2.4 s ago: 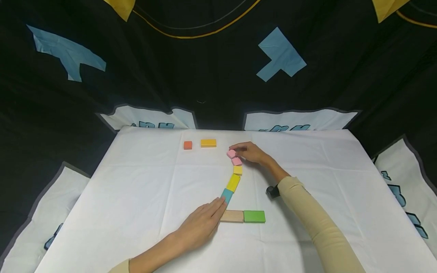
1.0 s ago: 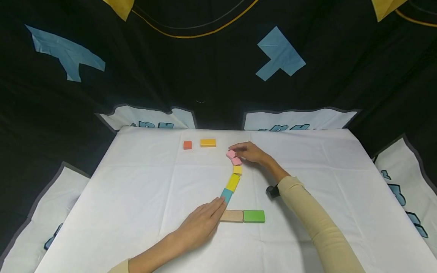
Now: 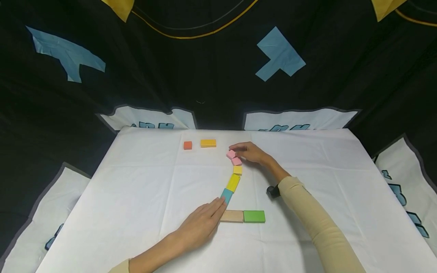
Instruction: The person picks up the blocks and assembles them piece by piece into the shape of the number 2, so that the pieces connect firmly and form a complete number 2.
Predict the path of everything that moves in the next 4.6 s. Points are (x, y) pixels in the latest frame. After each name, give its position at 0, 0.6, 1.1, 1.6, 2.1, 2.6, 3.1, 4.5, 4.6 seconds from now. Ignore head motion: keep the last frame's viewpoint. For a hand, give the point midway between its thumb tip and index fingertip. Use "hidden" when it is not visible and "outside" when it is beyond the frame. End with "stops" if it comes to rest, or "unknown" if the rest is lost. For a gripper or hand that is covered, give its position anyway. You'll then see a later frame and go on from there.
right hand: (227, 151) (230, 147) (229, 149) (226, 156) (226, 160) unknown

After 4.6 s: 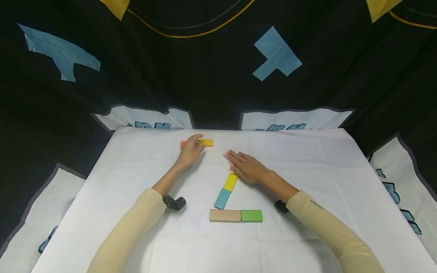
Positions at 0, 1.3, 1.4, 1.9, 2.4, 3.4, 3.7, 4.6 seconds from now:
orange-yellow rectangular block: (206, 143) (207, 143) (208, 144) (214, 148) stops
left hand: (199, 140) (200, 143) (202, 144) (208, 147) (210, 149) (210, 149) (207, 148) (182, 139)

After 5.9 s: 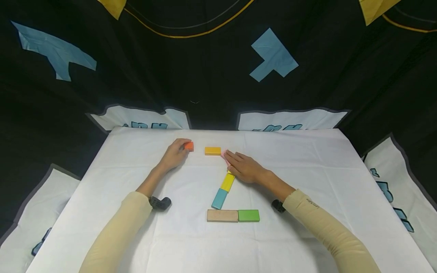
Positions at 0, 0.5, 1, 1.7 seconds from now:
small red-orange square block: (189, 146) (197, 149) (199, 150) (200, 151)
left hand: (184, 145) (192, 148) (195, 149) (197, 150)

